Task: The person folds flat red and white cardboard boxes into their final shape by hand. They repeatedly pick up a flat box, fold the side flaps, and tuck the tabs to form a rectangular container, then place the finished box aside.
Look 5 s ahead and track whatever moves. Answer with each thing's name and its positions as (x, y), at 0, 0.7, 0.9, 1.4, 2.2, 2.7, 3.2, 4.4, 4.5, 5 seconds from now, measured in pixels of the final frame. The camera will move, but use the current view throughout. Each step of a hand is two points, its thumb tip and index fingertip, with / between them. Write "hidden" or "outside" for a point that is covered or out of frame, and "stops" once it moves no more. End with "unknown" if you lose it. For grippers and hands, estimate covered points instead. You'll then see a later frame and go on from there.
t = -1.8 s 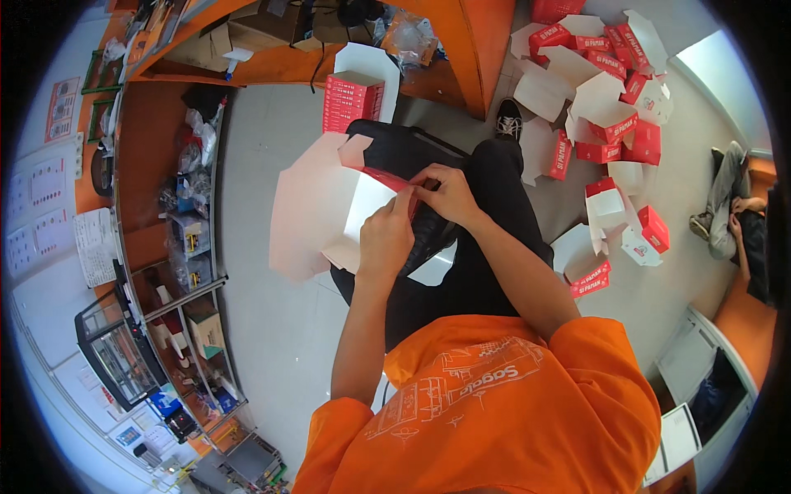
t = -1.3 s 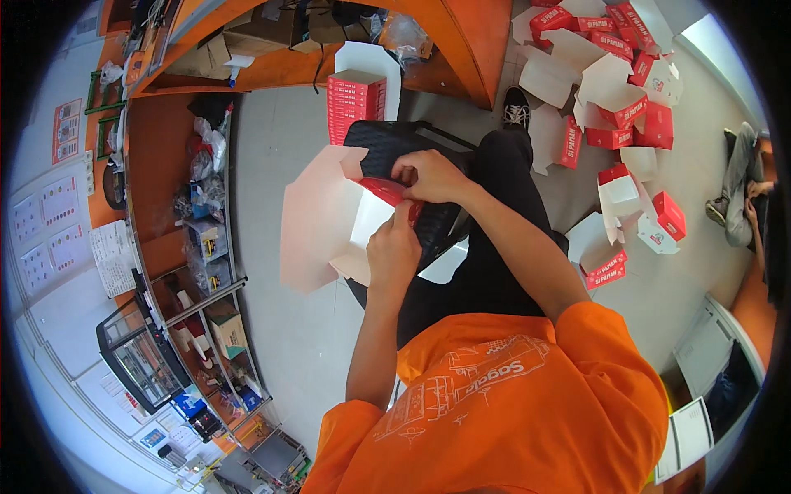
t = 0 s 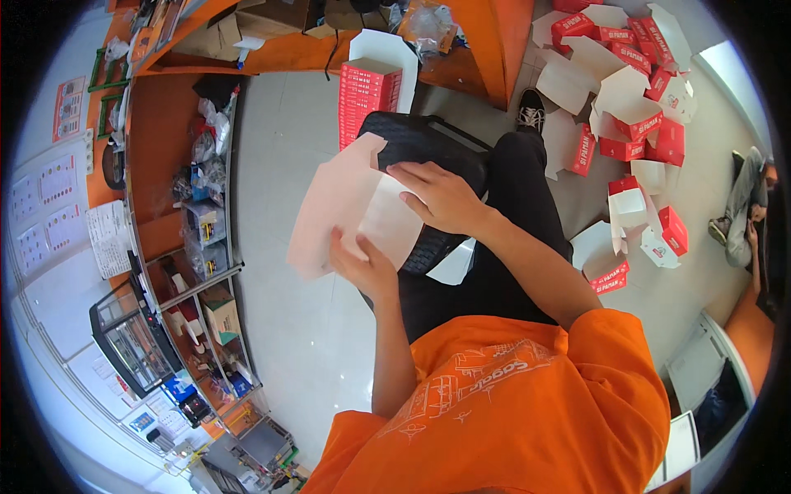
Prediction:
stack of red and white cardboard boxes: (368, 212) (357, 240) (334, 260) (359, 255) (407, 199) (403, 199) stops
red and white cardboard box: (569, 144) (569, 144) (569, 144) (577, 156) (656, 180) (377, 223) (471, 294) (468, 307) (458, 303) (479, 277)
left hand: (365, 234)/(341, 223) (327, 274)/(324, 275) (314, 278)/(312, 283) (321, 265)/(322, 270) (370, 229)/(359, 231) (388, 254)/(364, 241) (406, 275)/(407, 260) (416, 292)/(421, 280) (425, 293)/(419, 275) (436, 278)/(430, 256)
right hand: (408, 198)/(393, 172) (563, 156)/(565, 149) (566, 179)/(572, 163) (569, 184)/(581, 173) (651, 230)/(666, 211) (431, 277)/(433, 248) (489, 273)/(497, 221) (513, 271)/(511, 245) (512, 252)/(507, 232) (523, 226)/(518, 203)

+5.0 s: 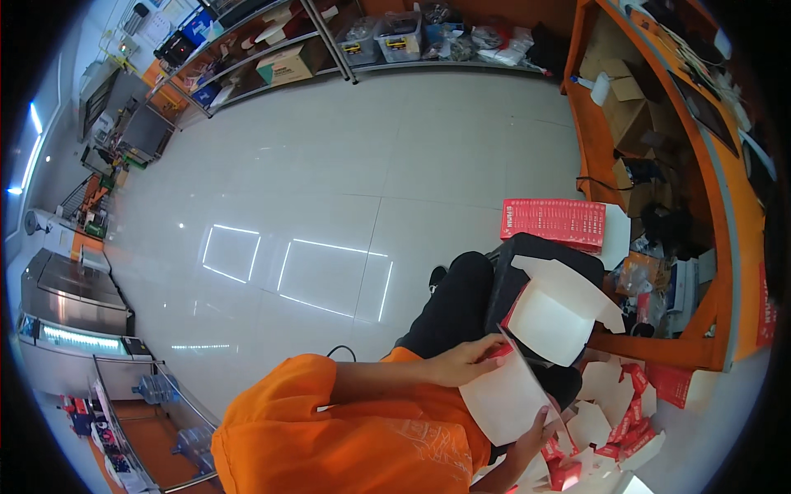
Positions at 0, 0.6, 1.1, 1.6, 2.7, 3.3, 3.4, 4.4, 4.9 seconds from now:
stack of red and white cardboard boxes: (556, 311) hidden hidden (540, 325) (530, 320) (534, 304) (532, 305) (520, 302) (490, 285)
red and white cardboard box: (513, 395) (557, 311) (565, 311) (551, 298) (527, 298) (537, 289) (536, 289) (526, 292) (484, 271)
left hand: (499, 360)/(508, 344) (517, 288)/(519, 277) (532, 280)/(522, 285) (517, 278)/(516, 267) (514, 355)/(527, 351) (546, 322)/(557, 326) (543, 323)/(553, 327) (490, 268)/(500, 256) (459, 248)/(458, 227)
right hand: (545, 406)/(552, 394) (595, 344)/(598, 329) (603, 339)/(606, 324) (571, 349)/(580, 329) (537, 345)/(556, 341) (539, 338)/(551, 329) (539, 333)/(551, 325) (528, 345)/(539, 339) (563, 413)/(566, 413)

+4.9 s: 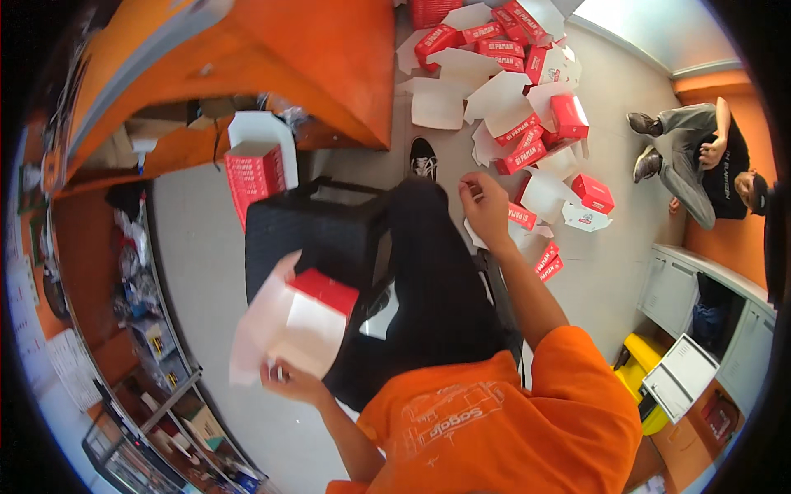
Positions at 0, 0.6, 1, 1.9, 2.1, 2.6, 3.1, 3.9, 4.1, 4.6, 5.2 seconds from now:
stack of red and white cardboard boxes: (311, 309) (296, 357) (313, 298) hidden hidden hidden hidden hidden hidden hidden hidden
red and white cardboard box: (297, 324) (278, 373) (305, 301) hidden hidden hidden hidden hidden hidden hidden hidden
red and white cardboard box: (504, 109) (501, 123) (500, 155) (273, 313) (275, 322) (281, 312) (266, 322) (274, 322) (277, 326) (274, 336) (275, 355)
left hand: (277, 362)/(261, 364) (281, 381)/(273, 377) (276, 340)/(281, 331) (278, 315)/(281, 304) (288, 315)/(278, 309) (362, 313)/(345, 294) (333, 319)/(325, 304) (348, 312)/(342, 301) (348, 311)/(343, 302) (302, 303)/(302, 293) (301, 316)/(300, 308)
right hand: (459, 189)/(460, 183) (495, 167)/(495, 166) (486, 193)/(487, 175) (332, 343)/(314, 343) (335, 330)/(316, 331) (354, 258)/(344, 249) (338, 272)/(332, 254) (341, 273)/(331, 259) (342, 276)/(329, 261) (337, 279)/(314, 258) (318, 289)/(319, 282)

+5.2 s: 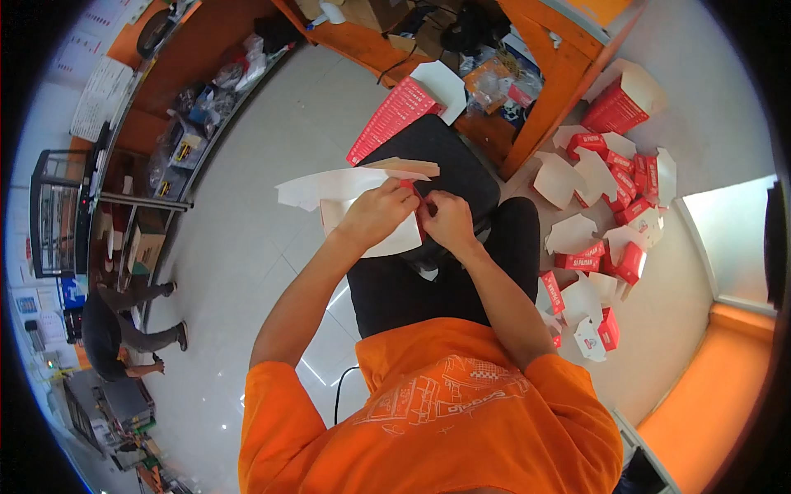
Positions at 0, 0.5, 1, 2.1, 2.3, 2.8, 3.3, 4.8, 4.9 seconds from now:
red and white cardboard box: (365, 212) (366, 219) (375, 234) (395, 196) (394, 186) (376, 175) (327, 201) (423, 190) (424, 170)
red and white cardboard box: (575, 246) (575, 246) (575, 246) (575, 246) (575, 246) (575, 246) (575, 246) (580, 229) (513, 220)
left hand: (401, 210)/(408, 204) (406, 215)/(409, 212) (414, 237)/(417, 232) (350, 217)/(346, 207) (350, 219)/(349, 205) (332, 187)/(325, 184) (311, 202)/(303, 206) (379, 196)/(377, 185) (386, 195)/(386, 184)
right hand: (421, 209)/(426, 205) (422, 210)/(428, 209) (429, 218)/(431, 213) (442, 195)/(443, 178) (436, 196)/(446, 174) (414, 182)/(423, 168) (533, 271)/(531, 271) (512, 262)/(520, 247) (452, 265)/(455, 249)

